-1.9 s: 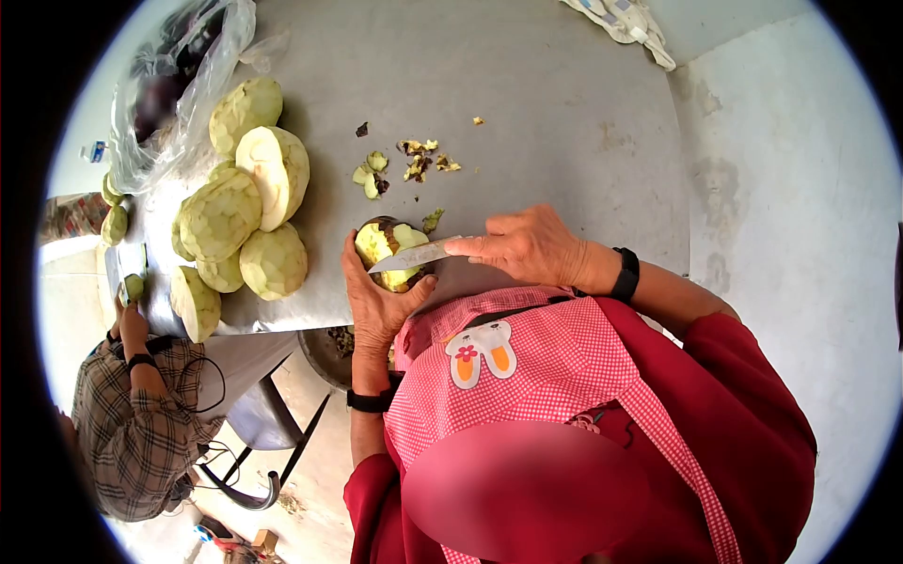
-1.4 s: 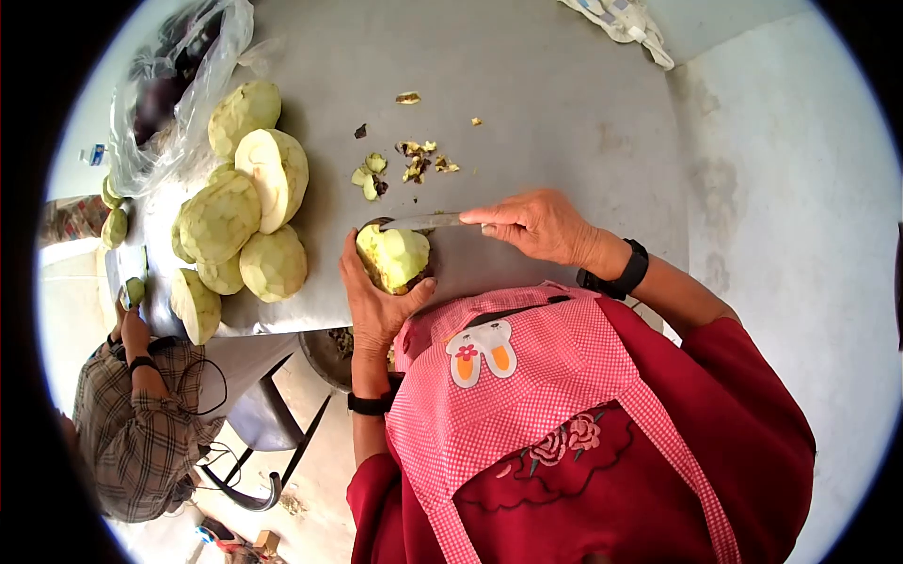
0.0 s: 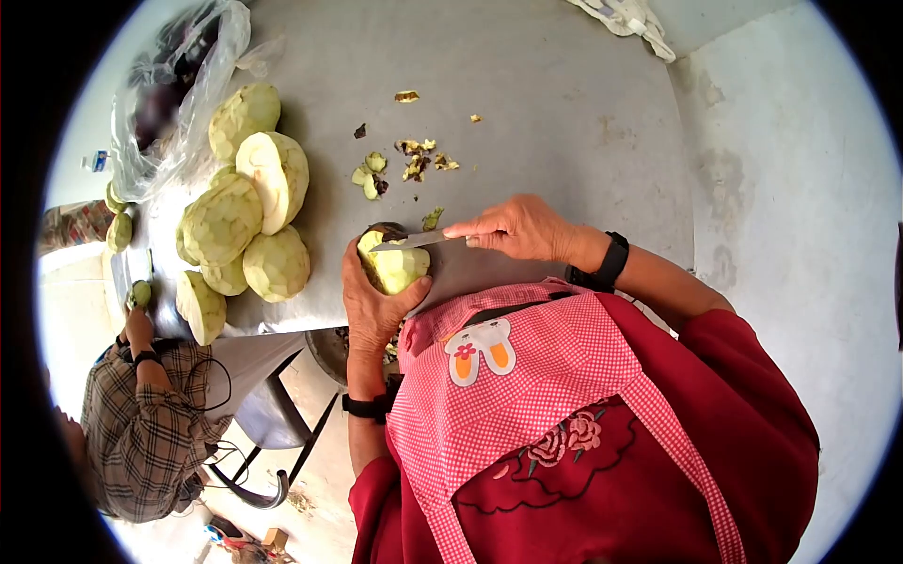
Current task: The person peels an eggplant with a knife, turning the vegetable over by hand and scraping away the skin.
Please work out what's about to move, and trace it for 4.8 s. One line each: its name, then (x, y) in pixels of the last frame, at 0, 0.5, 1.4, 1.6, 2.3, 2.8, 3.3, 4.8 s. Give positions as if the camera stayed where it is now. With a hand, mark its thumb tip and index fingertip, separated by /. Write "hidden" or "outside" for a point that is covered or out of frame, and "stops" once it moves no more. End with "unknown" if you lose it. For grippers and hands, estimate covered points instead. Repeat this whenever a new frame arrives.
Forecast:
steel paring knife: (427, 238) (434, 213) (472, 241) (470, 199) (472, 189) (434, 213) (430, 254) (430, 244)
green eggplant peel scrap: (432, 219) (432, 219) (432, 219) (431, 185) hidden hidden hidden hidden
left hand: (427, 278)/(361, 233) (410, 270)/(353, 228) (416, 268)/(339, 237) (414, 264)/(333, 245) (401, 258)/(335, 248) (407, 266)/(333, 258) (432, 269)/(343, 246) (430, 262)/(344, 243)
right hand: (471, 239)/(451, 232) (476, 224)/(455, 210) (505, 251)/(489, 238) (503, 210)/(489, 199) (505, 205)/(490, 188) (476, 222)/(458, 207) (474, 255)/(447, 243) (474, 248)/(452, 235)

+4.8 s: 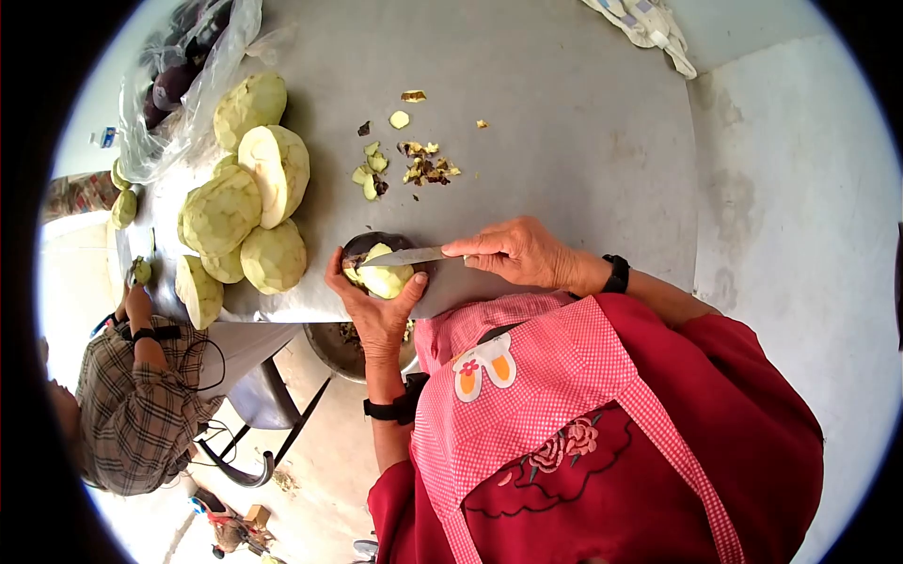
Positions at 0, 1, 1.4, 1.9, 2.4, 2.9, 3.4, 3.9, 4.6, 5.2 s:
partly peeled round purple eggplant: (382, 265) (384, 268) (381, 271) (383, 274) (380, 282) (381, 283) (383, 276) (355, 266) (351, 262) (349, 260)
steel paring knife: (423, 254) (422, 250) (427, 245) (420, 224) (425, 270) (442, 233) (416, 260) (419, 178) outside outside
left hand: (422, 271)/(340, 244) (421, 281)/(344, 241) (415, 284)/(342, 242) (417, 288)/(342, 241) (396, 289)/(336, 260) (400, 295)/(346, 255) (400, 288)/(349, 235) (349, 275)/(334, 234) (356, 270)/(317, 233) (357, 275)/(319, 234)
right hand: (467, 261)/(446, 247) (462, 254)/(441, 241) (462, 253)/(443, 238) (460, 232)/(443, 218) (468, 275)/(448, 263) (477, 248)/(461, 233) (452, 280)/(434, 262) (454, 203)/(441, 174) outside outside

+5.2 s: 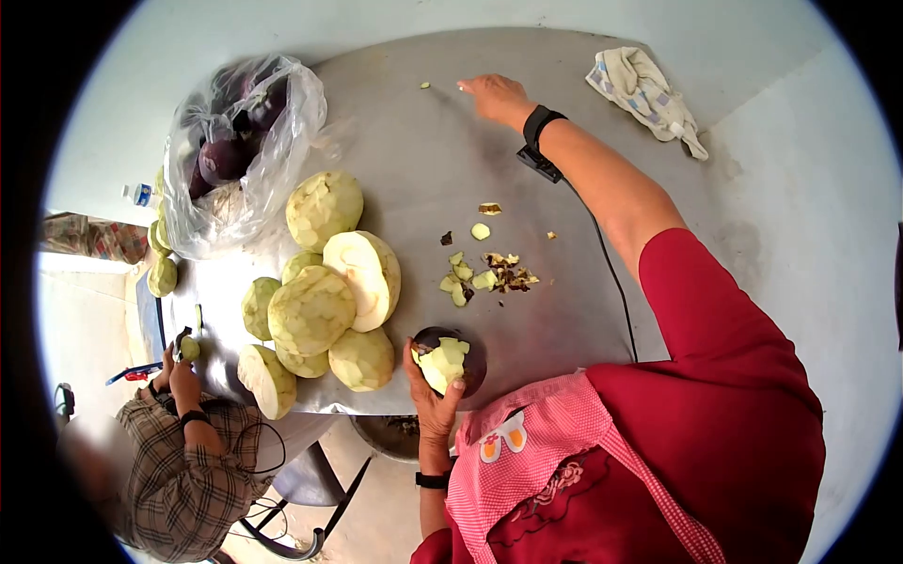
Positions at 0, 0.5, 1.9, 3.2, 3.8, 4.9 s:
partly peeled round purple eggplant: (447, 361) (448, 362) (447, 367) (472, 373) (476, 373) (481, 366)
steel paring knife: (454, 89) (489, 157) (480, 361) (493, 350) (502, 358) (516, 347)
tiny pale eggplant chip: (425, 85) (452, 166) hidden hidden hidden hidden
left hand: (461, 376)/(411, 336) (460, 375)/(410, 335) (463, 374)/(414, 338) (466, 376)/(458, 352) (488, 386)/(456, 350) (507, 380)/(445, 346)
right hand: (484, 93)/(459, 81) (534, 147)/(511, 145) (516, 367)/(496, 353) (528, 352)/(513, 339) (535, 364)/(519, 349) (545, 355)/(530, 340)

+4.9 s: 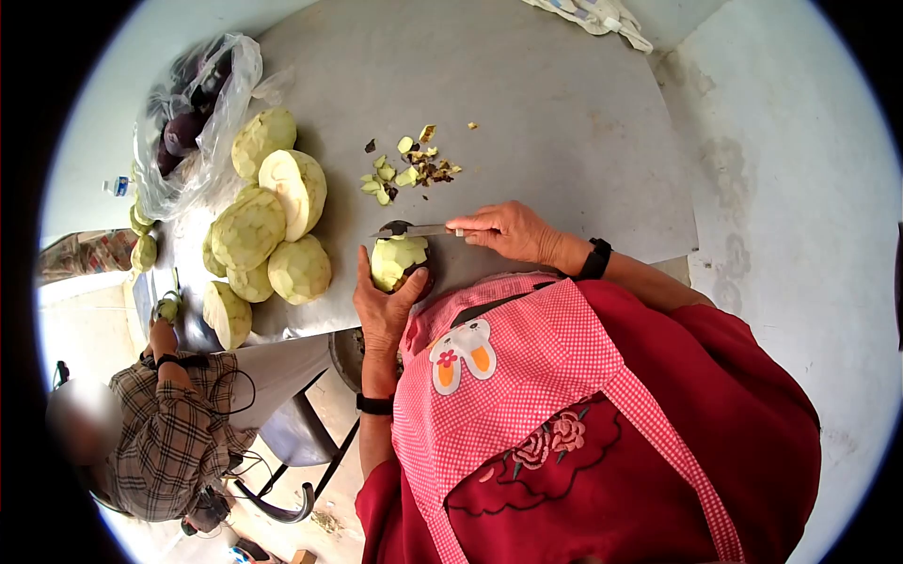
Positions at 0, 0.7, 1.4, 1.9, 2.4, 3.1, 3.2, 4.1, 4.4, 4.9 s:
partly peeled round purple eggplant: (401, 258) (410, 259) (415, 256) (423, 258) (423, 257) (429, 258) (429, 258) (389, 259) (397, 263) (394, 270)
steel paring knife: (430, 230) (432, 241) (454, 221) (449, 238) (454, 238) (465, 238) (466, 234) (452, 221) (434, 229) (418, 248)
left hand: (424, 266)/(367, 244) (440, 274)/(370, 241) (446, 273)/(376, 240) (450, 277)/(364, 240) (451, 279)/(368, 239) (456, 280)/(374, 234) (455, 280)/(375, 233) (404, 265)/(360, 247) (393, 259)/(355, 249) (404, 271)/(370, 244)
right hand: (465, 238)/(444, 220) (470, 245)/(452, 231) (492, 230)/(473, 215) (491, 243)/(471, 231) (496, 241)/(476, 231) (508, 237)/(489, 231) (508, 235)/(490, 227) (485, 229)/(470, 216) (469, 238)/(451, 224) (458, 255)/(440, 243)

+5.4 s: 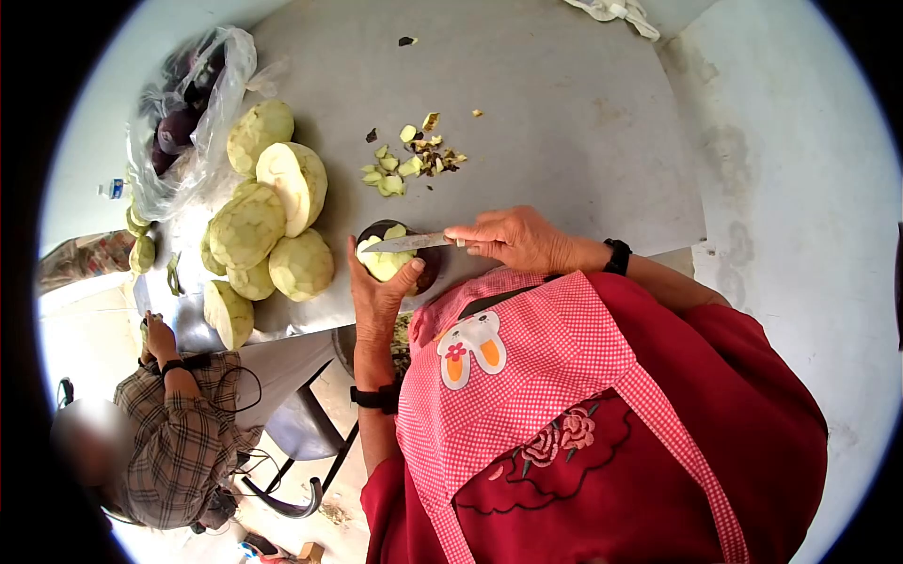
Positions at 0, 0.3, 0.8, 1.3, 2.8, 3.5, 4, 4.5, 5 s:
steel paring knife: (425, 240) (416, 243) (445, 213) (424, 238) (427, 234) (430, 241) (442, 225) (429, 243) (429, 229)
left hand: (421, 257)/(355, 235) (424, 260)/(360, 228) (422, 274)/(361, 231) (420, 260)/(360, 229) (420, 257)/(385, 237) (427, 254)/(395, 237) (429, 260)/(397, 243) stops
right hand: (470, 249)/(446, 233) (460, 248)/(437, 233) (482, 225)/(466, 212) (468, 248)/(445, 231) (473, 248)/(450, 231) (476, 256)/(452, 239) (478, 242)/(458, 225) (475, 258)/(451, 239) (475, 248)/(450, 230)

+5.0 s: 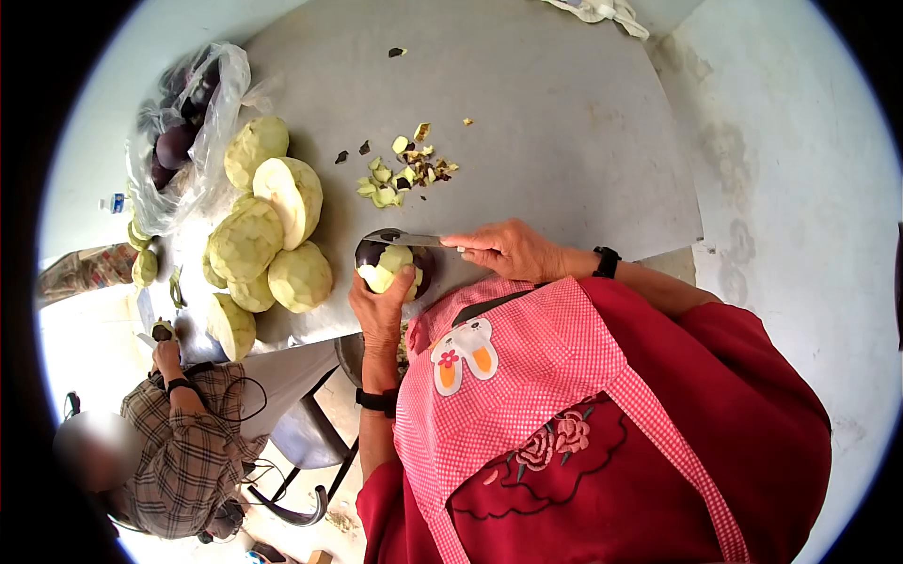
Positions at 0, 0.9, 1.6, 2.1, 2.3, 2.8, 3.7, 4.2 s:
partly peeled round purple eggplant: (392, 264) (401, 268) (407, 265) (413, 273) (414, 275) (416, 277) (415, 261) (416, 259)
steel paring knife: (422, 240) (433, 234) (427, 262) (430, 255) stops
left hand: (407, 264)/(387, 255) (422, 275)/(377, 244) (408, 266)/(386, 246) (402, 269)/(395, 257) (403, 273)/(400, 257) (418, 275)/(399, 258) (436, 271)/(394, 240) (439, 270)/(398, 241)

